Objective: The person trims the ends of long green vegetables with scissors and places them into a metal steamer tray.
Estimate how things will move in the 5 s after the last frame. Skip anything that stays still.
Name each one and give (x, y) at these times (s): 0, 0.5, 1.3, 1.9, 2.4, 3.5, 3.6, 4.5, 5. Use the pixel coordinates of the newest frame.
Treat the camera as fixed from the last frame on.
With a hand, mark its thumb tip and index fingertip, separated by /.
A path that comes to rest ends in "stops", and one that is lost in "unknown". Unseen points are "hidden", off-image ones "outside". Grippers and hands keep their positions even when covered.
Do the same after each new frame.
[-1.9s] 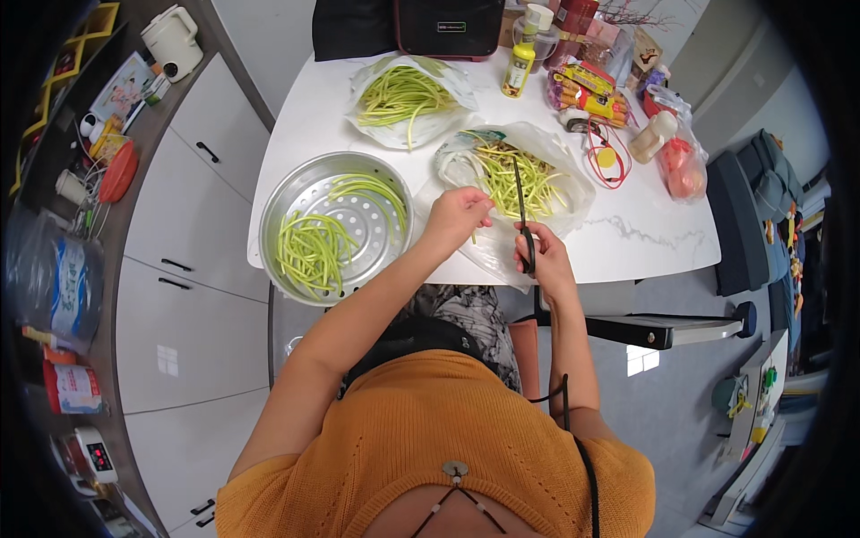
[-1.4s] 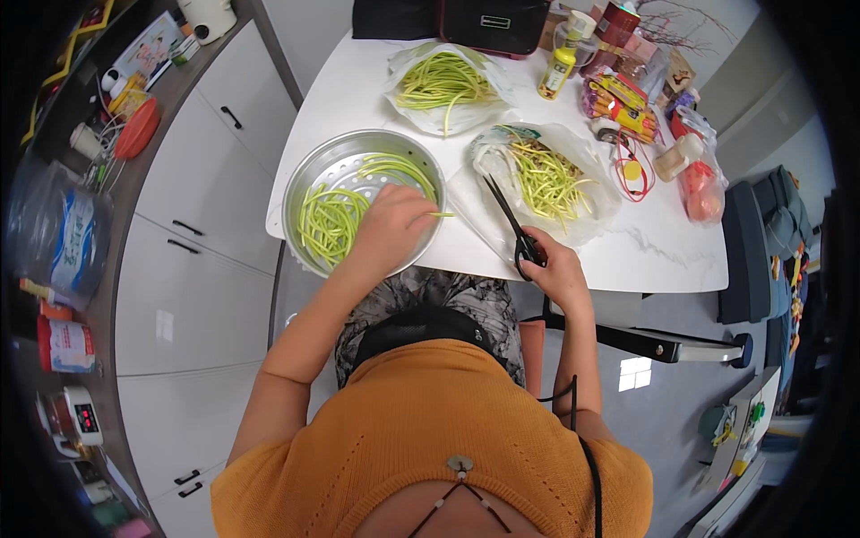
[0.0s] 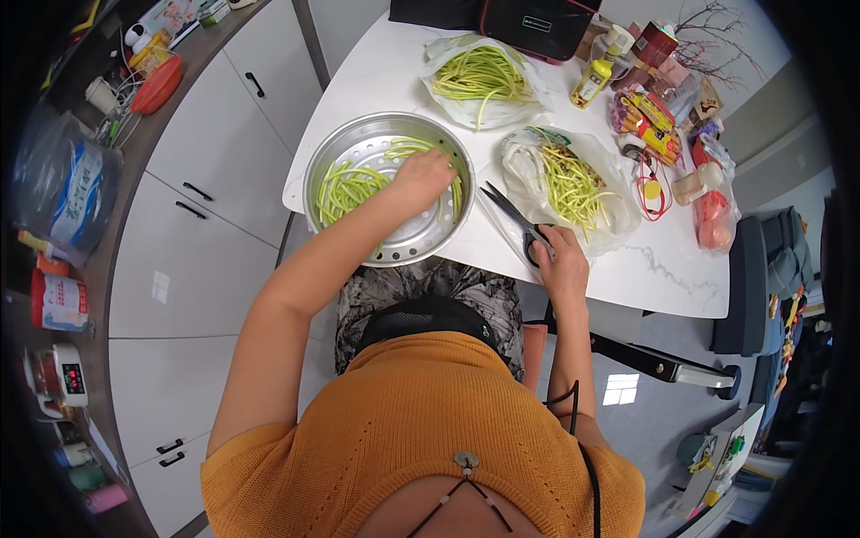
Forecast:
long green vegetable stalk: hidden (453, 158) (483, 203) (489, 225) (487, 226) (473, 246) (474, 246) (461, 182) (455, 192)
left hand: (436, 183)/(445, 177) (432, 155)/(430, 151) (466, 208)/(471, 196) (479, 237)/(482, 222) (477, 237)/(480, 223) (482, 233)/(486, 229) (483, 231)/(487, 226) (462, 191)/(462, 186) (454, 189)/(459, 190)
right hand: (539, 245)/(545, 228) (541, 242)/(545, 231) (500, 230)/(499, 222) (508, 225)/(503, 207) (515, 218)/(517, 204) (523, 215)/(516, 207) (526, 213)/(518, 204) (482, 250)/(488, 246) (488, 244)/(491, 238)

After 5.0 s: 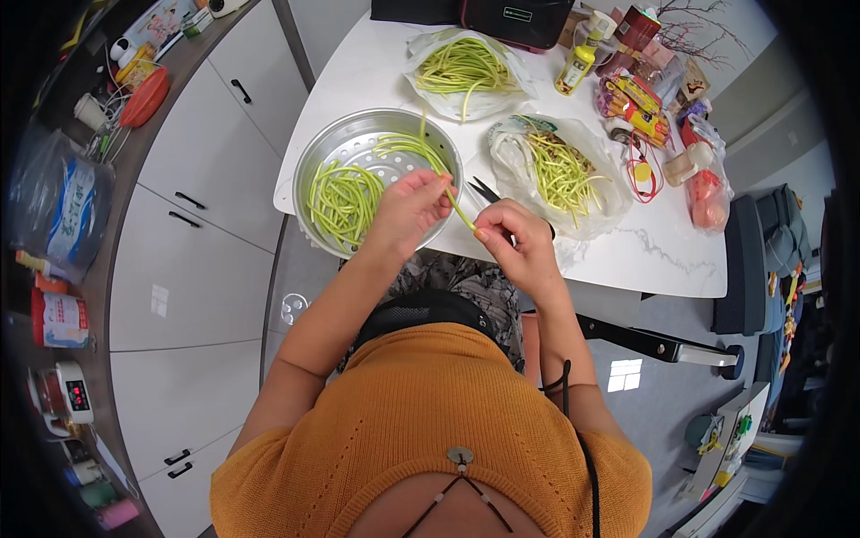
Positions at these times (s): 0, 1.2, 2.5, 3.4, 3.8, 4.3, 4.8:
long green vegetable stalk: (443, 183) (475, 202) (503, 209) (502, 212) (495, 208) hidden hidden
left hand: (442, 180)/(448, 181) (474, 211)/(481, 206) (494, 215)/(491, 212) (495, 220)/(496, 218) (487, 216)/(489, 215) (414, 161)/(416, 155) (375, 186)/(381, 181)
right hand: (479, 232)/(482, 227) (547, 191)/(548, 170) (522, 229)/(505, 201) (514, 208)/(516, 204) (504, 210)/(508, 208) (529, 203)/(536, 201) (579, 178)/(586, 168)

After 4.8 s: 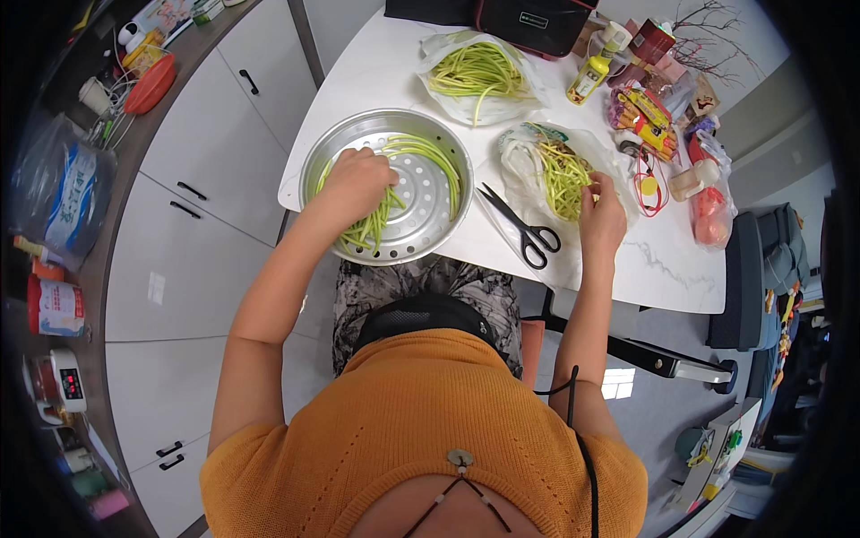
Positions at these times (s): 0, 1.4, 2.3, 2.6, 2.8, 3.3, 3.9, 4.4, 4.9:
long green vegetable stalk: hidden (485, 198) (494, 214) (497, 230) (495, 228) (494, 215) (417, 156) (446, 176) (461, 186)
left hand: (383, 187)/(388, 183) (457, 189)/(472, 180) (481, 230)/(485, 213) (486, 242)/(491, 228) (487, 241)/(491, 227) (482, 222)/(486, 212) (419, 154)/(424, 148) (440, 169)/(445, 164) (457, 185)/(461, 180)
right hand: (586, 189)/(594, 179) (500, 214)/(495, 214) (536, 221)/(517, 193) (532, 215)/(520, 205) (534, 209)/(527, 203) (510, 217)/(516, 225) (565, 198)/(572, 208) (534, 202)/(537, 198) (505, 213)/(511, 212)

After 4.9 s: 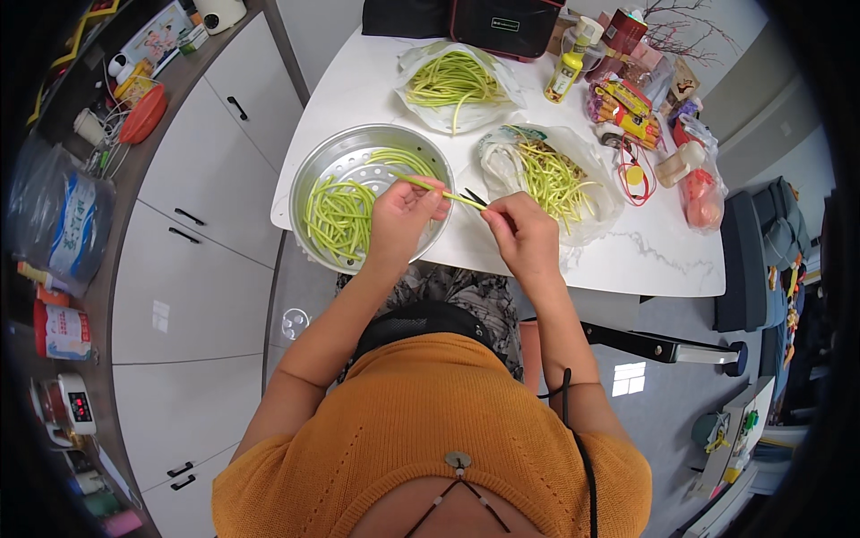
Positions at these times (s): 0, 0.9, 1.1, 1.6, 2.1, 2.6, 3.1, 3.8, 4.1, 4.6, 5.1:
long green vegetable stalk: hidden hidden hidden hidden hidden hidden (465, 206) (468, 203) (477, 211) (484, 229) (470, 208)
left hand: (437, 192)/(441, 187) (451, 204)/(463, 201) (445, 209)/(456, 200) (353, 195)/(360, 191) (426, 196)/(435, 192) (422, 181)/(431, 176) (441, 200)/(451, 192) (451, 216)/(461, 196) (462, 226)/(475, 206) (475, 243)/(485, 222) (458, 217)/(465, 202)
right hand: (485, 215)/(492, 213) (512, 204)/(516, 200) (516, 202)/(520, 198) (563, 194)/(568, 186) (552, 199)/(555, 193) (535, 205)/(537, 199) (485, 215)/(481, 209) (500, 226)/(493, 215) (501, 231)/(492, 206) (503, 221)/(501, 211) (506, 218)/(501, 213)

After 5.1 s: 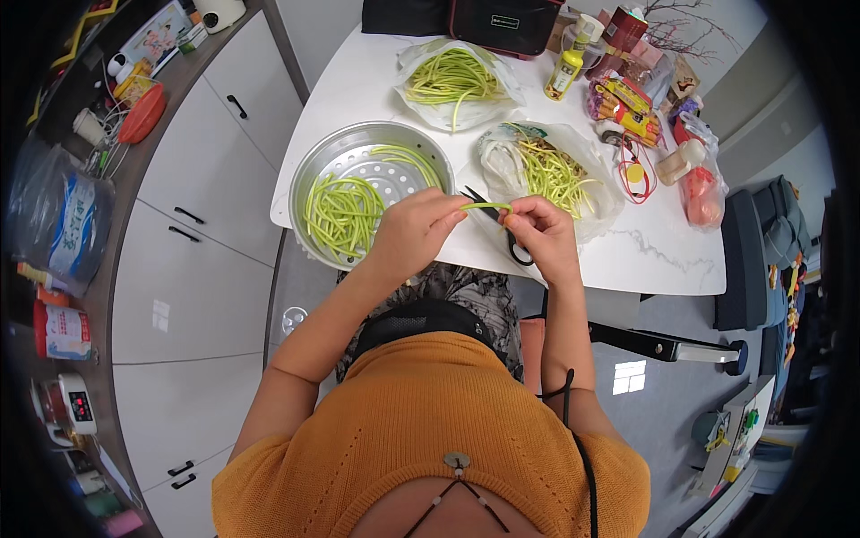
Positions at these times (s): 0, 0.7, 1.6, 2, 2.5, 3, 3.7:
long green vegetable stalk: (470, 206) (484, 223) (480, 202) (458, 191) (432, 189) (442, 183) (453, 189)
left hand: (459, 214)/(466, 200) (477, 229)/(483, 219) (466, 204)/(479, 198) (450, 193)/(461, 188) (429, 159)/(438, 158) (446, 166)/(451, 160) (437, 177)/(443, 174)
right hand: (507, 215)/(502, 210) (511, 217)/(497, 209) (517, 216)/(513, 209) (588, 189)/(579, 185) (546, 188)/(546, 176) (471, 239)/(474, 234) (500, 224)/(502, 219)

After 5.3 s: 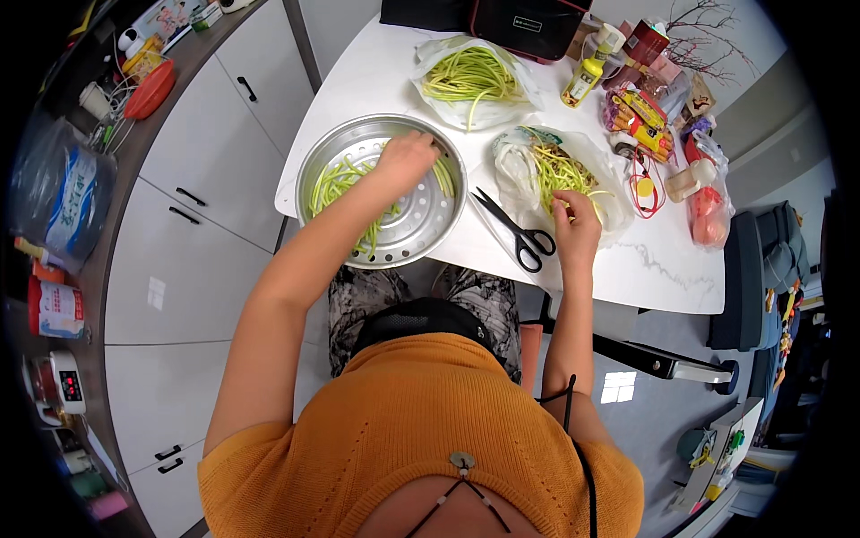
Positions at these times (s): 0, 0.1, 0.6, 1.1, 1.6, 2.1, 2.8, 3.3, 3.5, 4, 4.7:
long green vegetable stalk: hidden hidden (436, 156) (470, 207) (478, 208) (482, 227) (487, 228) (488, 220) (489, 222) (491, 219) (462, 188)
left hand: (419, 161)/(427, 156) (418, 163)/(423, 159) (406, 153)/(418, 142) (456, 207)/(460, 200) (467, 216)/(469, 206) (474, 231)/(477, 227) (480, 237)/(479, 232) (477, 227)/(478, 222) (478, 228)/(479, 223) (483, 227)/(485, 224) (458, 185)/(459, 182)
right hand: (556, 202)/(558, 195) (553, 204)/(555, 196) (546, 204)/(545, 196) (485, 222)/(492, 219) (500, 217)/(497, 211) (500, 222)/(492, 212) (524, 207)/(519, 196) (510, 233)/(496, 211) (506, 229)/(498, 207) (516, 214)/(514, 201) (517, 217)/(519, 204)

